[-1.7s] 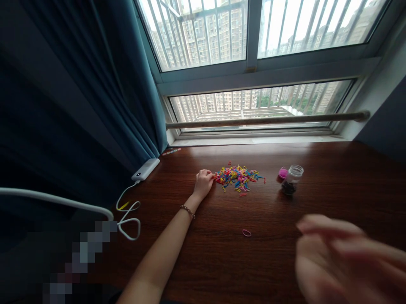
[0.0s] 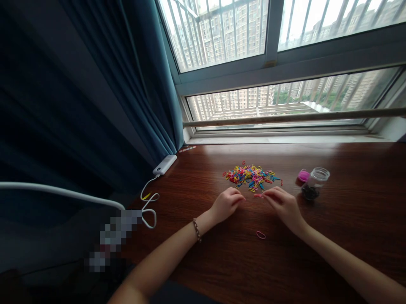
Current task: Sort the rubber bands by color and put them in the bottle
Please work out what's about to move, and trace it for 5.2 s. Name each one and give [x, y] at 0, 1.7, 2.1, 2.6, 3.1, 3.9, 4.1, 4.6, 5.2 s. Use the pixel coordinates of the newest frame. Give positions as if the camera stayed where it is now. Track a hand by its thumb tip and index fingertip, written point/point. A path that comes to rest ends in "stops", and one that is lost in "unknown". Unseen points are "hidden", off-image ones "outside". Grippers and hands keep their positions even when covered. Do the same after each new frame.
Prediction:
pink rubber band: [244, 199] hidden hidden [256, 229] stops
magenta rubber band: [258, 196] [248, 219] stops
left hand: [243, 201]/[246, 201] [124, 224]/[107, 219] [205, 243]/[203, 251] [239, 180]/[239, 182] [240, 184]/[241, 186] [240, 184]/[241, 186] [241, 184]/[241, 186] [245, 191]/[247, 193] [246, 191]/[246, 193]
right hand: [265, 197]/[263, 198] [260, 224]/[253, 224] [258, 229]/[251, 221] [267, 186]/[263, 185] [264, 192]/[255, 188] [258, 189]/[257, 192] [259, 189]/[257, 192] [259, 189]/[258, 192] [263, 187]/[259, 182]

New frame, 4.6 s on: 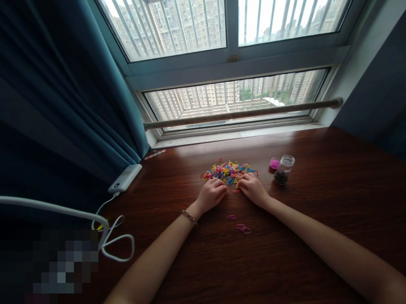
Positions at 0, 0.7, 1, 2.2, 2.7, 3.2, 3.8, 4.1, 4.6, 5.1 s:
pink rubber band: hidden [240, 179] [241, 178] [232, 212] stops
left hand: [226, 191]/[227, 192] [226, 190]/[227, 192] [226, 190]/[228, 192] [207, 176]/[208, 172] [207, 175]/[208, 174] [204, 174]/[204, 174] [208, 174]/[208, 174] [206, 174]/[206, 173] stops
right hand: [239, 185]/[238, 188] [242, 182]/[238, 178] [244, 181]/[240, 177] [242, 183]/[237, 181] [243, 182]/[238, 178] [243, 182]/[238, 180] [245, 179]/[243, 175] [245, 179]/[243, 178] stops

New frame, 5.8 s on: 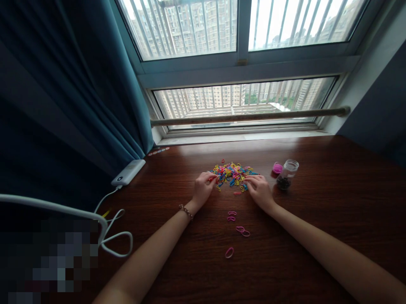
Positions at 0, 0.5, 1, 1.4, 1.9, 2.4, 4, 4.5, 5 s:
pale pink rubber band: [216, 177] [239, 213] stops
pink rubber band: hidden hidden [245, 180] [242, 189] [227, 217] stops
pink rubber band: hidden hidden hidden hidden hidden [211, 174] [210, 176] [210, 176] [224, 184]
left hand: [217, 179]/[218, 178] [235, 214]/[241, 217] [211, 179]/[216, 179] [212, 183]/[221, 180] [210, 180]/[213, 179] [208, 175]/[208, 175] [209, 176]/[209, 176] [209, 176]/[209, 176] [222, 185]/[222, 186]
right hand: [248, 182]/[243, 181] [247, 185]/[242, 183] [247, 182]/[245, 182] [244, 188]/[241, 190] [239, 198]/[234, 197] [238, 199]/[234, 199] unknown

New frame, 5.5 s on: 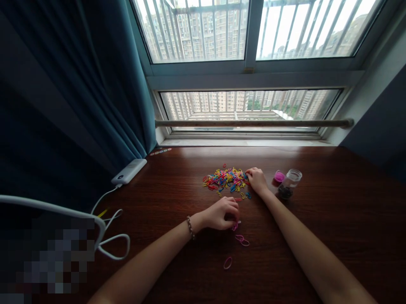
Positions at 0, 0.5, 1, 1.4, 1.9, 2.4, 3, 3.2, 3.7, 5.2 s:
pink rubber band: hidden [249, 174] [250, 169] [250, 169] [238, 176] [224, 216] [225, 223] hidden hidden hidden
pink rubber band: hidden hidden hidden [212, 181] [213, 177] [213, 179] [217, 182] [222, 185] [239, 236] [237, 237]
left hand: [236, 224]/[238, 227] [219, 184]/[220, 187] [212, 184]/[212, 185] [212, 182]/[210, 183] [211, 179]/[210, 181] [211, 181]/[211, 181] [214, 182]/[216, 182] [223, 186]/[223, 188] [243, 234]/[236, 233] [214, 189]/[218, 187]
right hand: [249, 173]/[246, 174] [249, 174]/[249, 175] [252, 171]/[250, 167] [252, 171]/[249, 169] [240, 178]/[239, 176] [227, 219]/[222, 222] [226, 225]/[224, 225] [228, 225]/[226, 224] [243, 187]/[240, 185] [245, 186]/[243, 187]

